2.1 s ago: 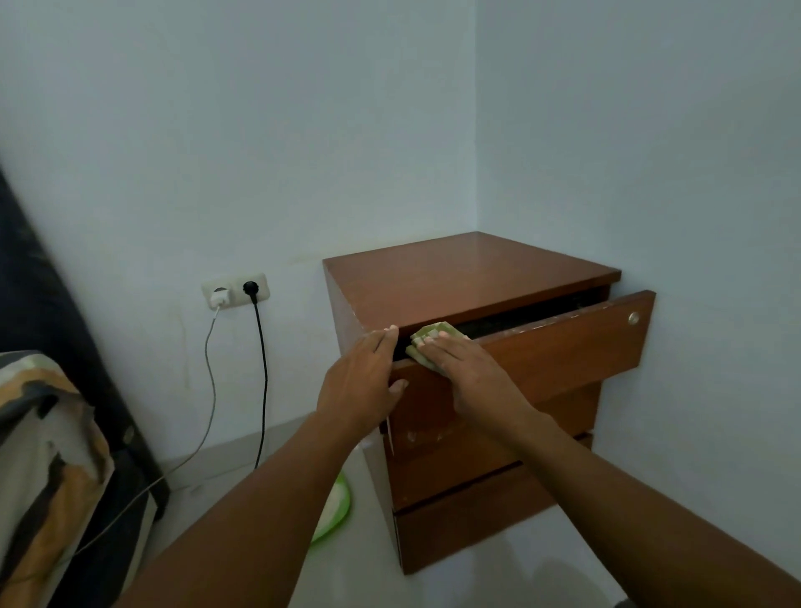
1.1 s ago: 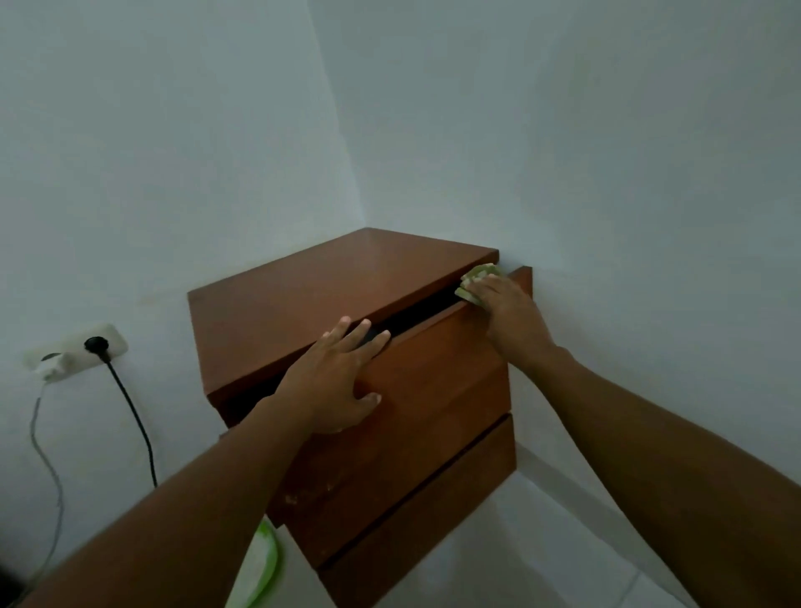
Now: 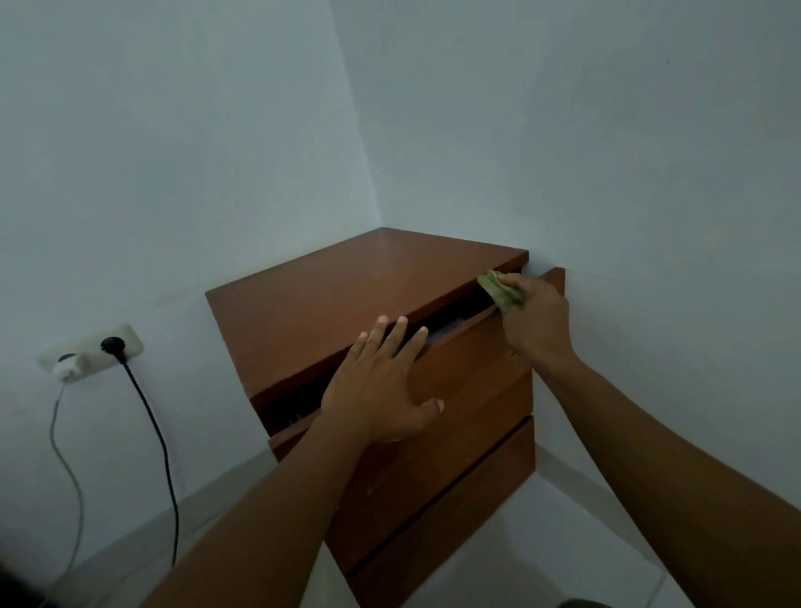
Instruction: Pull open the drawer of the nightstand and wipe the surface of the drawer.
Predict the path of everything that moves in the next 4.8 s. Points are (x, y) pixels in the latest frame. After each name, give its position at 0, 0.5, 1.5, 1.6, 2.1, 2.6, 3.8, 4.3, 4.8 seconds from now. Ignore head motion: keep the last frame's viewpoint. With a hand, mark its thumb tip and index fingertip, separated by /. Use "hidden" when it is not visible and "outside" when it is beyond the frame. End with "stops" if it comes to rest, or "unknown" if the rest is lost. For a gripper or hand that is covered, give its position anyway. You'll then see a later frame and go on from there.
green cleaning cloth: (499, 291) (388, 338) (425, 345) (412, 347) (393, 364) (358, 405) (398, 388) (409, 361) (412, 374)
left hand: (446, 396)/(425, 320) (349, 391)/(292, 324) (353, 395)/(331, 332) (325, 369)/(311, 328) (312, 366)/(307, 329) (309, 357)/(302, 325) (302, 355)/(295, 326) (377, 336)/(388, 294) (384, 358)/(408, 323)
right hand: (513, 305)/(503, 276) (411, 330)/(388, 318) (447, 342)/(423, 324) (435, 346)/(412, 329) (406, 373)/(395, 349) (378, 421)/(370, 375) (403, 406)/(416, 382) (411, 365)/(430, 343) (404, 379)/(431, 349)

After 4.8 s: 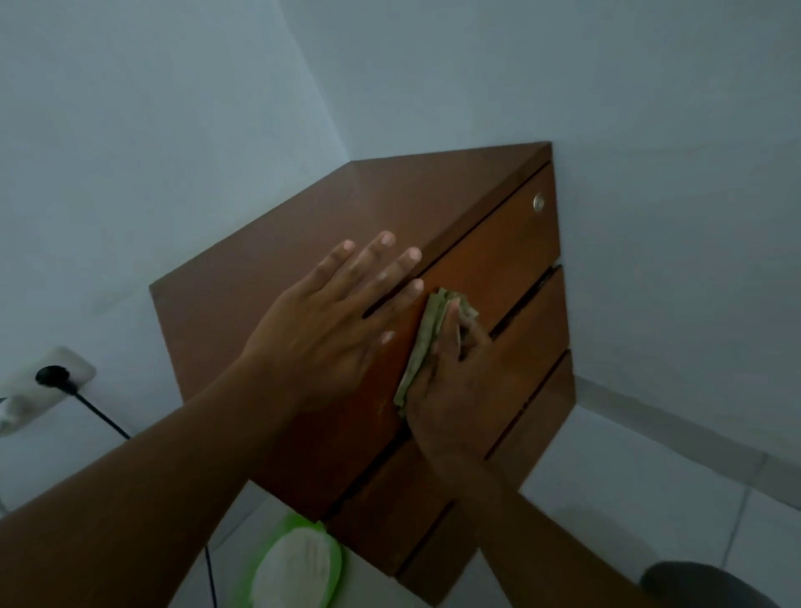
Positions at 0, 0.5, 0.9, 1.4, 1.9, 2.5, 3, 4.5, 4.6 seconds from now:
green cleaning cloth: (432, 338) (462, 338) (501, 283) (525, 253) (477, 271) (457, 261) (511, 258) hidden (534, 377)
right hand: (423, 348)/(451, 300) (478, 337)/(495, 296) (519, 275)/(539, 248) (535, 250)/(545, 222) (465, 281)/(491, 241) (461, 277)/(476, 231) (509, 271)/(534, 236) unknown

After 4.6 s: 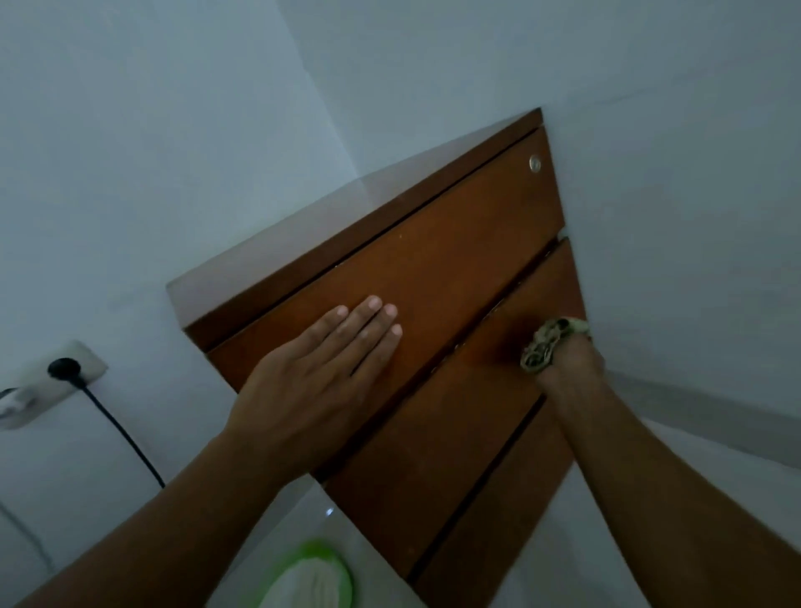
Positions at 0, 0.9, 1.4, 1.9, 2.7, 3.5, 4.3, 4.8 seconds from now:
green cleaning cloth: (551, 342) (518, 528) (506, 516) (493, 505) (477, 465) (516, 416) (451, 449) (561, 303)
plain wooden drawer: (461, 404) (461, 404) (461, 404) (461, 404) (471, 387) (522, 435) (541, 431) (541, 431)
left hand: (367, 385)/(381, 319) (422, 516)/(378, 435) (437, 512)/(369, 435) (432, 504)/(368, 434) (416, 484)/(357, 405) (453, 490)/(382, 407) (417, 602)/(396, 508) (522, 452)/(517, 359)
right hand: (567, 336)/(553, 325) (516, 479)/(476, 480) (507, 468)/(473, 475) (492, 470)/(482, 434) (515, 499)/(479, 443) (533, 413)/(501, 369) (462, 450)/(446, 431) (580, 296)/(563, 294)

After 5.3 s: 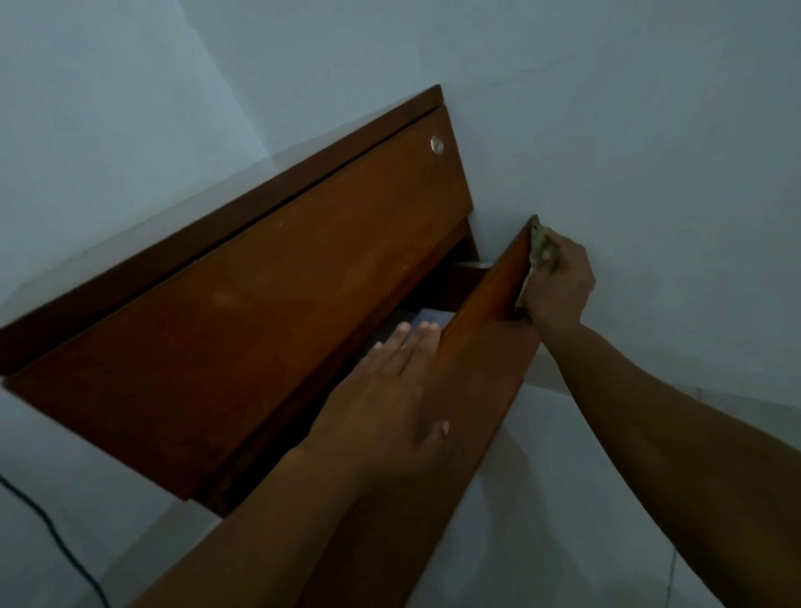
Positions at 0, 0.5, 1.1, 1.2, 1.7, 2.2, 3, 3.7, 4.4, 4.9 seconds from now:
green cleaning cloth: (534, 257) (470, 349) (426, 396) (417, 395) (428, 352) (352, 472) (423, 421) (477, 348) (478, 279) (461, 221)
plain wooden drawer: (444, 420) (444, 420) (426, 414) (418, 414) (380, 390) (391, 383) stops
left hand: (455, 410)/(434, 309) (433, 395)/(429, 316) (408, 368)/(404, 306) (397, 367)/(392, 309) (379, 405)/(384, 340) (313, 412)/(327, 343) (315, 419)/(327, 348) (397, 305)/(403, 243) (382, 304)/(396, 246) (395, 295)/(396, 247)
right hand: (552, 256)/(547, 235) (464, 373)/(491, 331) (431, 428)/(447, 385) (410, 428)/(430, 384) (428, 371)/(444, 342) (357, 503)/(370, 456) (431, 426)/(455, 398) (482, 346)/(490, 321) (494, 277)/(499, 253) (470, 231)/(468, 196)

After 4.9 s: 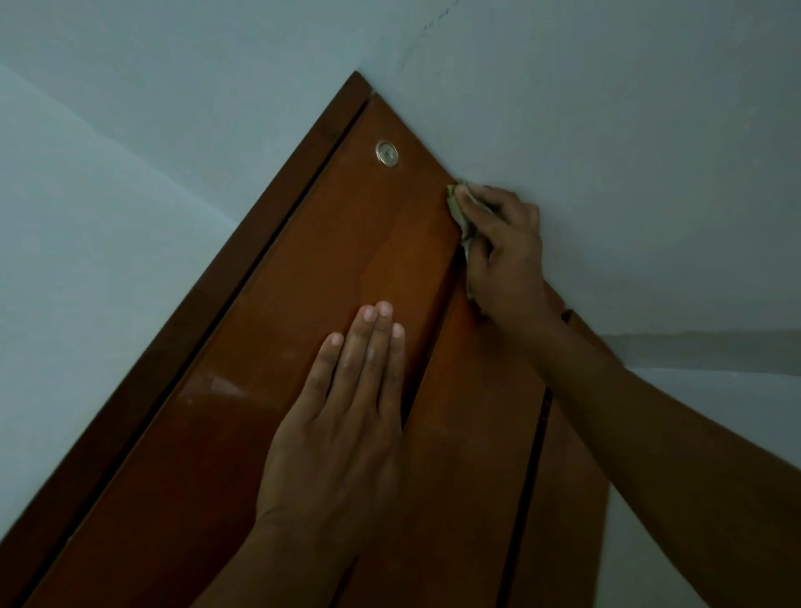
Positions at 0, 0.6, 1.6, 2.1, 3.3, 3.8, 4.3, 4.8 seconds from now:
green cleaning cloth: (464, 226) (512, 297) (515, 445) (557, 541) outside outside outside outside
plain wooden drawer: (561, 501) (561, 501) (561, 501) (561, 501) (561, 501) (570, 516) (584, 530) (599, 545)
left hand: (405, 401)/(384, 322) (401, 413)/(385, 326) (438, 526)/(429, 437) outside outside outside outside outside
right hand: (481, 233)/(460, 191) (534, 282)/(526, 249) (523, 445)/(533, 403) (552, 508)/(541, 516) outside outside outside/(623, 594) outside/(604, 588)

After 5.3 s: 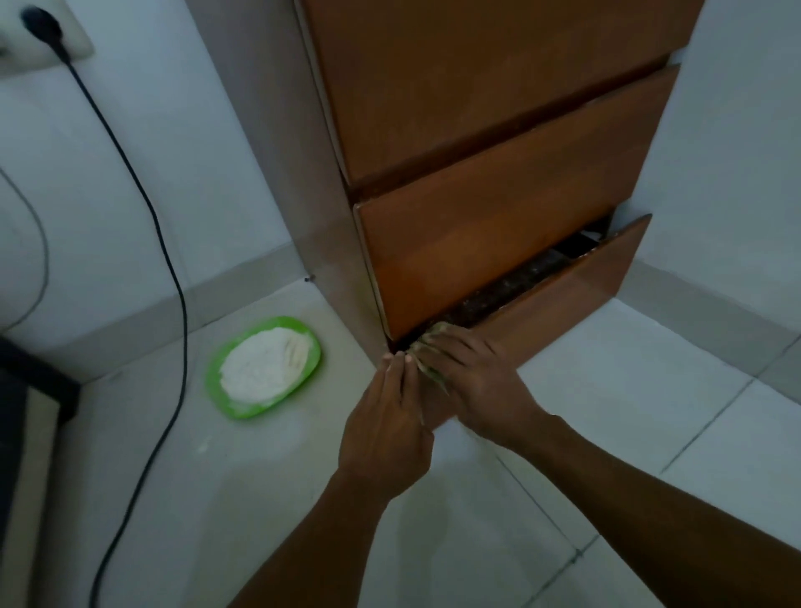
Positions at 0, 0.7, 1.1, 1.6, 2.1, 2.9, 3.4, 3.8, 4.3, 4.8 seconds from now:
green cleaning cloth: (431, 351) (555, 272) (612, 239) (634, 318) (571, 344) (566, 292) (489, 302) (529, 307) (499, 287) (554, 290)
plain wooden drawer: (538, 320) (538, 320) (538, 320) (548, 315) (537, 298) (529, 287) stops
left hand: (420, 418)/(406, 359) (505, 337)/(520, 288) (516, 339)/(540, 283) (515, 325)/(537, 278) (512, 304)/(544, 258) (516, 263)/(556, 218) (531, 257)/(564, 221) (538, 259)/(570, 223) (535, 265)/(568, 227) (548, 265)/(577, 233)
right hand: (443, 370)/(422, 350) (552, 278)/(552, 264) (612, 236)/(610, 230) (648, 313)/(637, 298) (591, 332)/(566, 320) (560, 297)/(569, 293) (499, 305)/(527, 294) (543, 316)/(562, 304) (510, 284)/(536, 275) (572, 292)/(593, 283)

